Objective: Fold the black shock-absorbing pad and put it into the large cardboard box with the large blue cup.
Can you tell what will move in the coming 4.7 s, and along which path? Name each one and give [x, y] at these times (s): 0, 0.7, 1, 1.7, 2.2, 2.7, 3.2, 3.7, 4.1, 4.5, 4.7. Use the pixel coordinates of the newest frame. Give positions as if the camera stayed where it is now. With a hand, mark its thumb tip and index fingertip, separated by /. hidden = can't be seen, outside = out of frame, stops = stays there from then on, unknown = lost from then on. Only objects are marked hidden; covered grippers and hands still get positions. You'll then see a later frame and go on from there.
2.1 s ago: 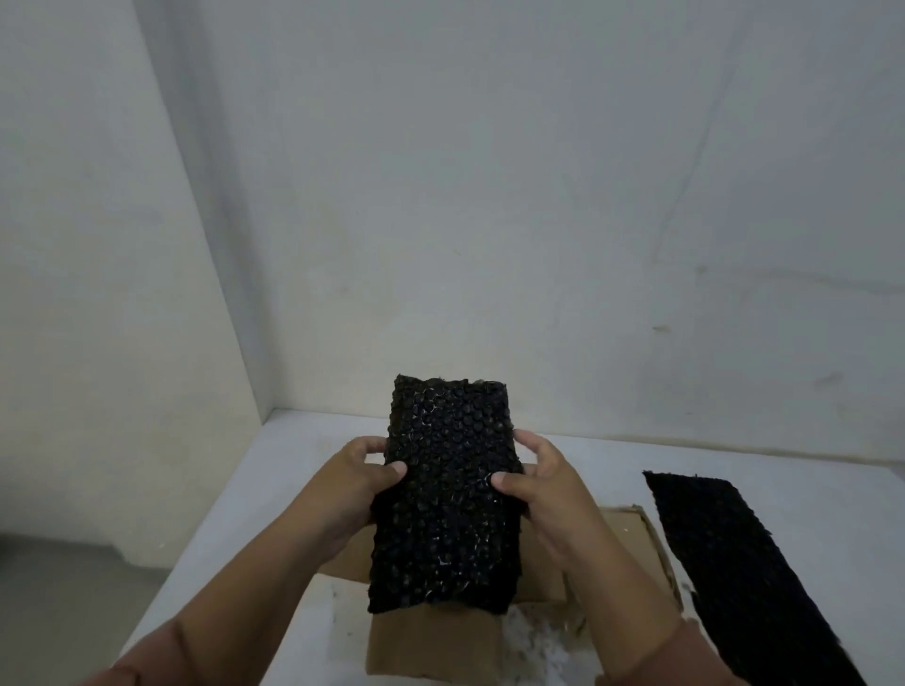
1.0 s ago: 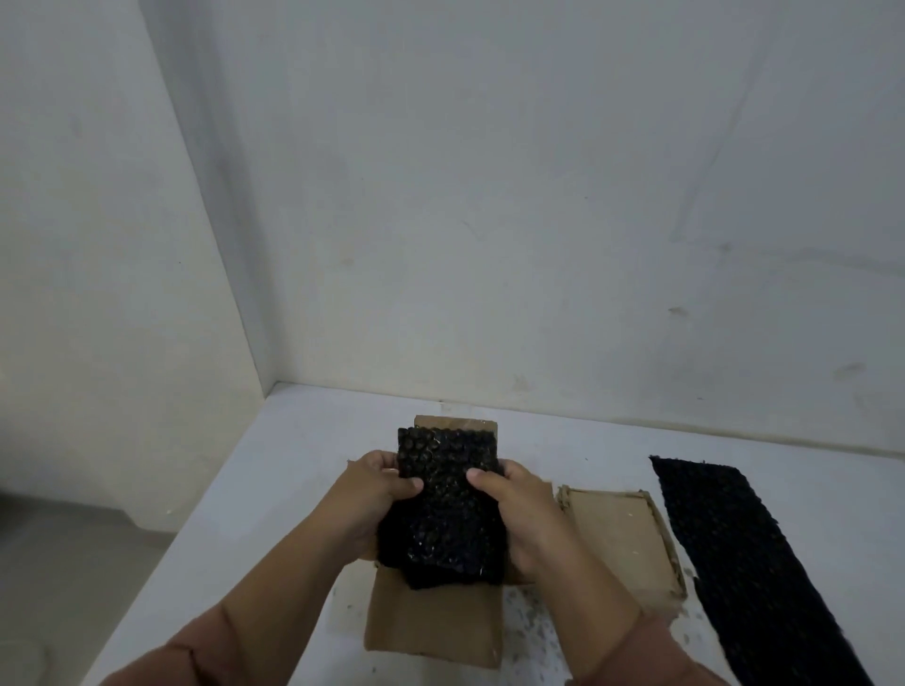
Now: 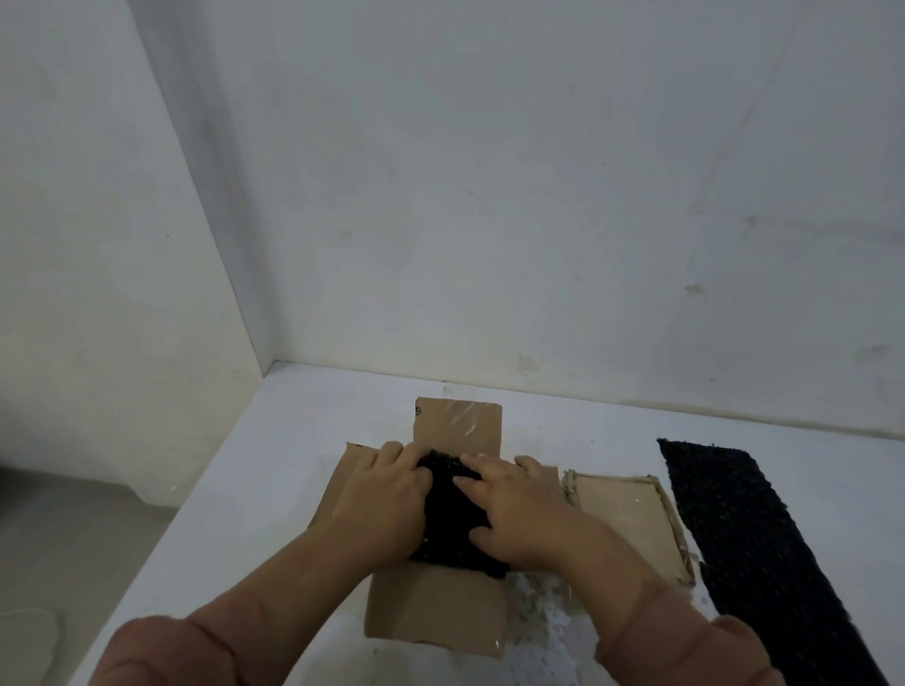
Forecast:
black bubble wrap pad: [766, 569] [766, 569] [766, 569] [766, 569] [776, 614] [767, 593] [669, 510] [521, 498] [488, 503] [478, 432] [469, 481]
left hand: [427, 500]/[426, 472] [421, 536]/[431, 483] [417, 532]/[427, 476] [754, 603]/[770, 587] [798, 595]/[765, 589] [761, 494]/[721, 466] [640, 442]/[632, 437] [464, 483]/[473, 428] [458, 455]/[470, 443] [435, 431]/[451, 406] [398, 394]/[437, 401]
right hand: [469, 523]/[454, 461] [456, 550]/[456, 488] [462, 549]/[455, 478] [778, 585]/[766, 567] [799, 618]/[794, 607] [841, 538]/[857, 528] [699, 461]/[702, 424] [574, 380]/[587, 411] [541, 389]/[544, 414] [530, 453]/[522, 429] [575, 471]/[527, 466]

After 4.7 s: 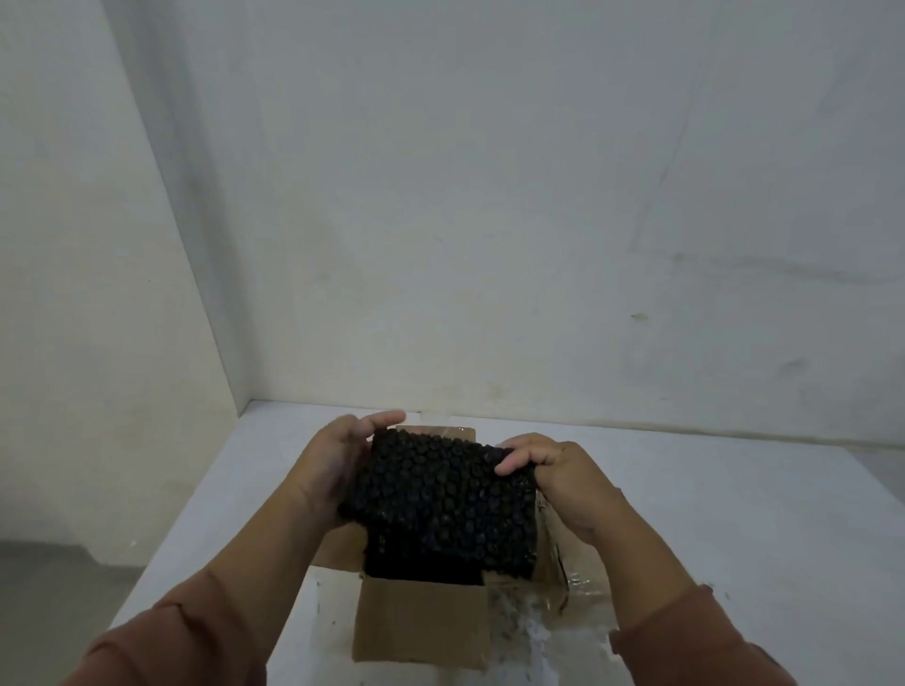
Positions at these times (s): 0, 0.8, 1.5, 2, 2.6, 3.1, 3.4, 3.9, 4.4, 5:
black bubble wrap pad: [447, 499] [440, 488] [430, 527] [430, 529] [428, 528] [429, 524] [427, 525] [425, 530] stops
left hand: [378, 421]/[414, 425] [405, 448]/[418, 453] [418, 508]/[424, 460] [416, 504]/[400, 473] [412, 489]/[400, 476] [388, 495]/[395, 485] [385, 540]/[391, 517] [405, 561]/[403, 508] [410, 554]/[428, 485] [416, 563]/[428, 494]
right hand: [542, 483]/[499, 480] [466, 466]/[465, 462] [465, 491]/[449, 475] [464, 494]/[453, 464] [463, 495]/[435, 493] [458, 497]/[430, 469] [462, 509]/[436, 476] [452, 553]/[442, 503] [442, 568]/[439, 497] [432, 570]/[428, 494]

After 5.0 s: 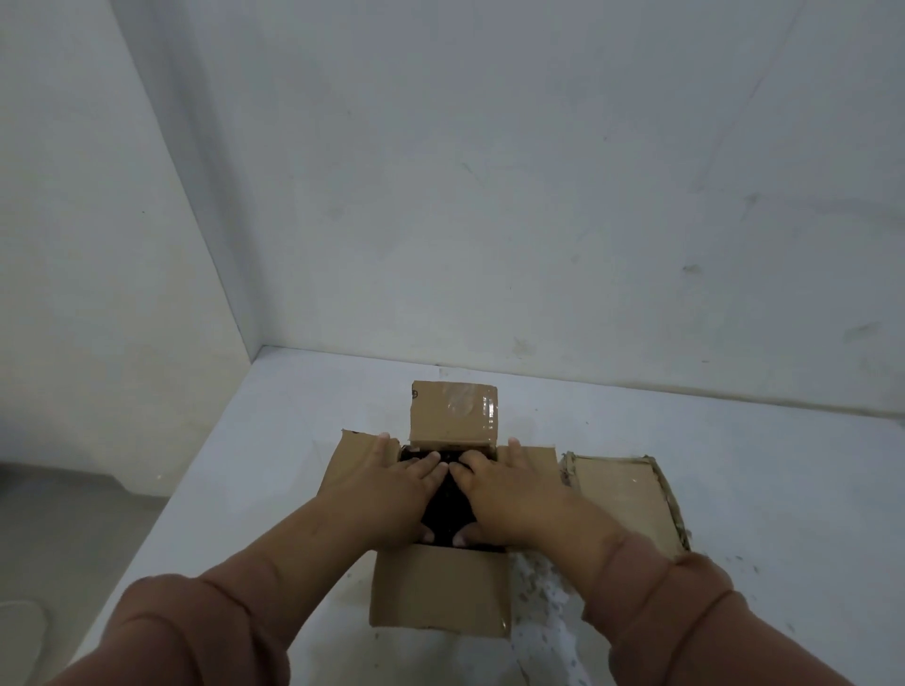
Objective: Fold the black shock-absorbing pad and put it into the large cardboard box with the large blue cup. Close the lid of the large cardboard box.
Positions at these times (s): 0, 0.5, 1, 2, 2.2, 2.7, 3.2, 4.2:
black bubble wrap pad: [447, 502] [446, 500] [446, 502] [465, 517] [465, 517] hidden hidden hidden
left hand: [434, 525]/[448, 454] [426, 528]/[444, 454] [417, 525]/[446, 452] [359, 465]/[358, 441] [393, 502]/[415, 479] [395, 586]/[412, 506] [410, 505]/[395, 468] [395, 504]/[430, 480]
right hand: [451, 533]/[448, 454] [465, 533]/[452, 457] [473, 535]/[449, 455] [528, 484]/[538, 447] [549, 488]/[540, 442] [513, 546]/[470, 529] [479, 520]/[489, 487] [456, 522]/[435, 488]

